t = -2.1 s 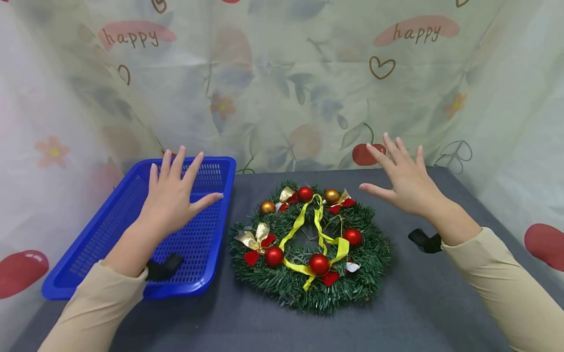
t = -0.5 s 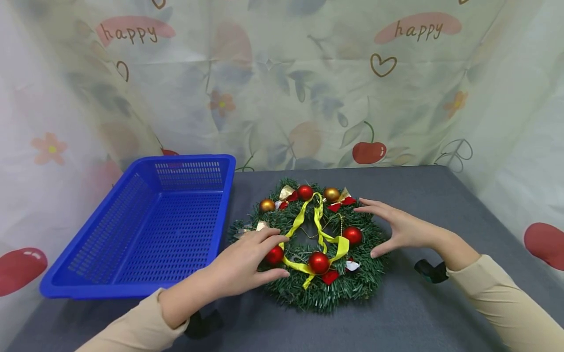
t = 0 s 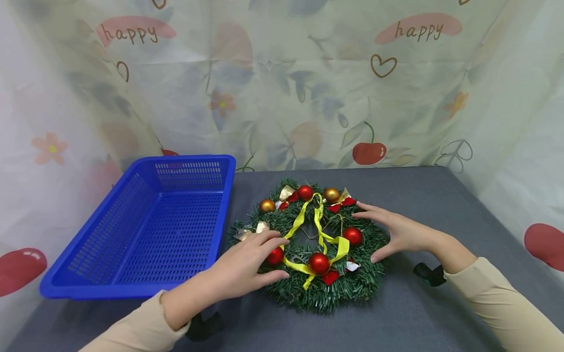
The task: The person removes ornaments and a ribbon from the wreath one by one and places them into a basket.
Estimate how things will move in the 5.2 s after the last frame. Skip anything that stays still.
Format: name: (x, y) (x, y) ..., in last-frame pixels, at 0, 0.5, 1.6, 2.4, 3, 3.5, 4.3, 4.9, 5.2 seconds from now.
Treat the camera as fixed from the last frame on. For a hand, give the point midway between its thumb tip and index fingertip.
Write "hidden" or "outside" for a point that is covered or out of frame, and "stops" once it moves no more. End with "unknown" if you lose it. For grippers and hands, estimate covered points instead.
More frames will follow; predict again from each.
red ball ornament: (274, 255) (275, 256) (276, 255) (277, 250) (276, 242) (268, 228) (248, 207) (228, 193) (222, 193)
left hand: (288, 254) (288, 256) (285, 255) (287, 248) (285, 241) (276, 227) (258, 209) (238, 194) (231, 192)

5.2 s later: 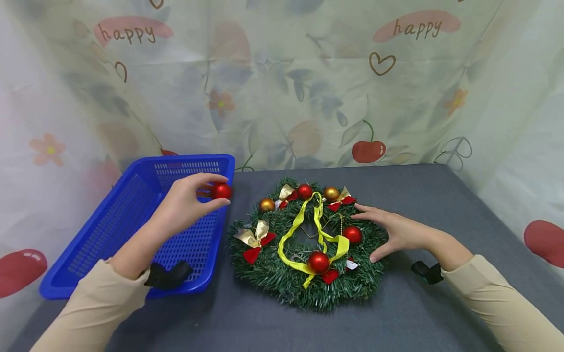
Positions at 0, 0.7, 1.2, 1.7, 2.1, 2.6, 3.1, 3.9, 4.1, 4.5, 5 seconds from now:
red ball ornament: (221, 193) (207, 191) (203, 193) (199, 190) (193, 189) (188, 190) (189, 193) (195, 225) stops
left hand: (231, 191) (217, 190) (212, 191) (208, 188) (203, 187) (198, 188) (199, 190) (231, 197) (242, 203) (278, 234) (307, 258)

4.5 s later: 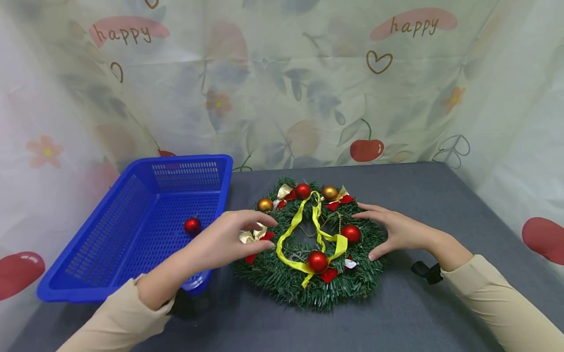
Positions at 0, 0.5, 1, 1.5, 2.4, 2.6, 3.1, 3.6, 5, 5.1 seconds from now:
red ball ornament: (317, 261) (317, 261) (317, 261) (318, 261) (318, 261) (317, 259) (315, 258) (312, 256) (276, 228) (270, 224)
left hand: (276, 234) (305, 257) (320, 260) (323, 259) (321, 259) (321, 257) (320, 255) (317, 253) (280, 225) (276, 222)

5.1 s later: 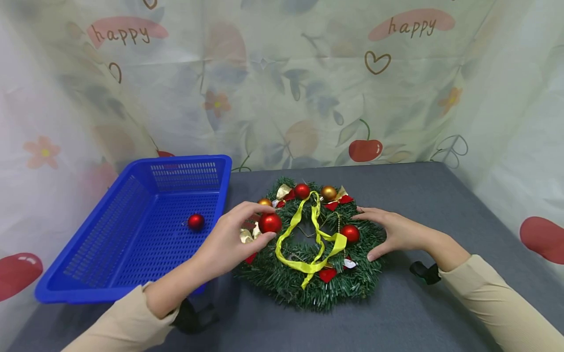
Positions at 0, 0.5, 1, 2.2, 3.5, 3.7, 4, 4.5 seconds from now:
red ball ornament: (270, 224) (245, 206) (221, 193) (185, 180) (185, 201) (184, 203) (204, 203) (204, 203)
left hand: (275, 222) (250, 204) (229, 190) (194, 177) (194, 199) (194, 201) (193, 200) (218, 190)

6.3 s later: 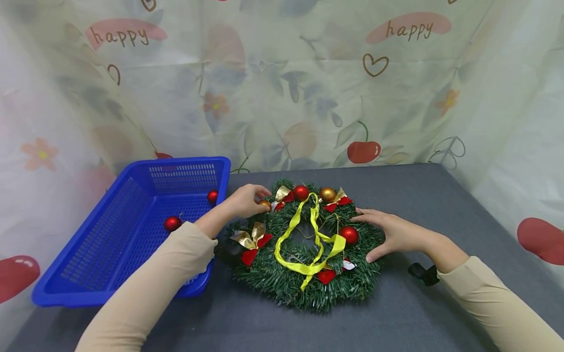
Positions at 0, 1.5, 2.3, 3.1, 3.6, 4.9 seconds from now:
gold ball ornament: (264, 205) (271, 199) (261, 198) (251, 202) (240, 201) (195, 199)
left hand: (271, 202) (276, 196) (266, 195) (255, 198) (244, 197) (199, 193)

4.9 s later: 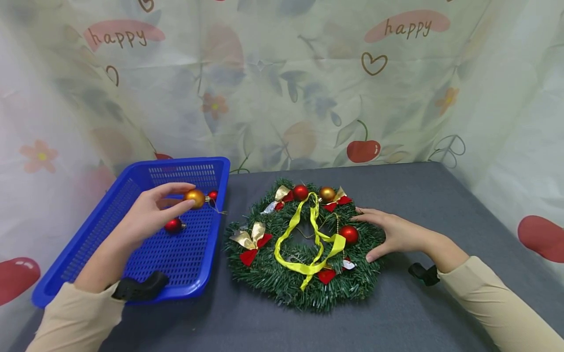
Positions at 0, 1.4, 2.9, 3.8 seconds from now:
gold ball ornament: (195, 199) (173, 196) (174, 208) (208, 219)
left hand: (198, 193) (179, 192) (181, 204) (205, 188)

